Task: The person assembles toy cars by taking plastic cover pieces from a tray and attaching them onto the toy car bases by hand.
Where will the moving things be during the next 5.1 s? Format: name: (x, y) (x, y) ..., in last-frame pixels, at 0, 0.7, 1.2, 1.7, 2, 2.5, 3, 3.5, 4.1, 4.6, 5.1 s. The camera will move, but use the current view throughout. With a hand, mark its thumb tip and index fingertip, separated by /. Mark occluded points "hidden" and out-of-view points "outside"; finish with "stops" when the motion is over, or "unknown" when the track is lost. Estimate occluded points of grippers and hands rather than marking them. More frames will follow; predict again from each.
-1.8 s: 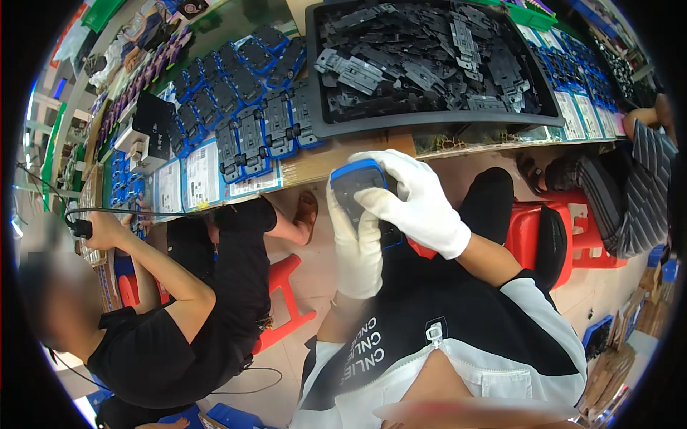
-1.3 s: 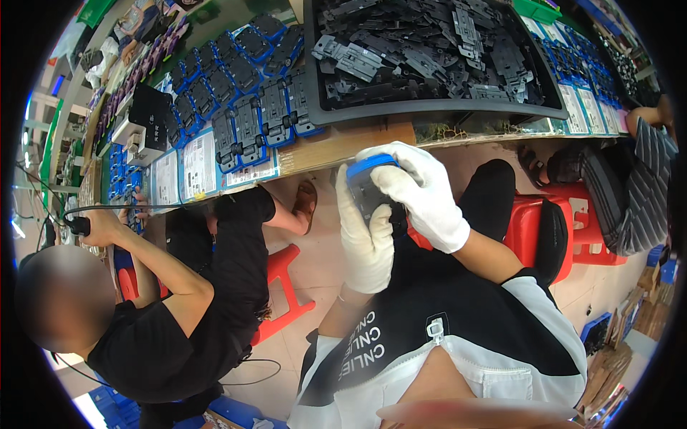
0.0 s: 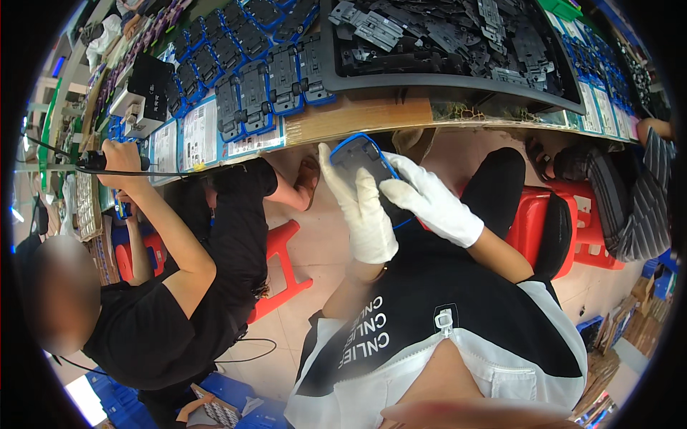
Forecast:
blue toy car with black underside: (368, 178) (334, 174) (197, 135) (191, 129) (207, 122) stops
blue toy car body: hidden hidden hidden hidden (597, 82) (434, 89) (394, 122) (378, 127) (387, 123) (386, 128) (398, 138)
black plastic cover plate: hidden hidden hidden hidden hidden hidden hidden (405, 110) (394, 118) (388, 131) (400, 140)
left hand: (359, 169)/(325, 145) (292, 170)/(305, 153) (189, 122)/(188, 120) (171, 124)/(167, 123) (247, 109)/(256, 91) (364, 89)/(414, 61) (312, 124)/(366, 83) (323, 131)/(357, 95) (350, 134)/(380, 101) (368, 125)/(352, 92) (389, 134)/(367, 93)
right hand: (385, 189)/(380, 161) (389, 191)/(390, 138) (564, 106)/(563, 96) (565, 72)/(571, 74) (590, 79)/(594, 81) (493, 133)/(490, 107) (474, 7)/(489, 5) (440, 155)/(432, 99) (411, 164)/(403, 116) (425, 155)/(423, 107) (439, 168)/(438, 113)

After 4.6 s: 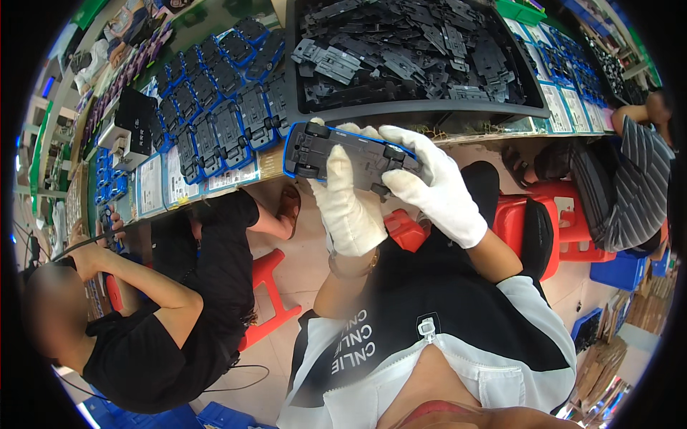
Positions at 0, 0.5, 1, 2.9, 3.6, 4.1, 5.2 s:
blue toy car body: (352, 158) (363, 166) (363, 170) (343, 179) (350, 187) (356, 189) (359, 145)
black plastic cover plate: (354, 160) (365, 168) (365, 172) (345, 181) (352, 190) (358, 192) hidden
black plastic cover plate: hidden hidden hidden hidden (367, 41) (369, 45) (468, 77)
left hand: (333, 157)/(320, 125) (352, 164)/(333, 126) (353, 166)/(348, 138) (333, 166)/(343, 154) (337, 176)/(346, 160) (343, 177)/(351, 159) (330, 143)/(345, 123)
right hand: (389, 180)/(388, 134) (402, 191)/(402, 139) (400, 192)/(397, 148) (325, 63)/(303, 39) (419, 20)/outside (422, 40)/(427, 17) (462, 112)/(449, 67)

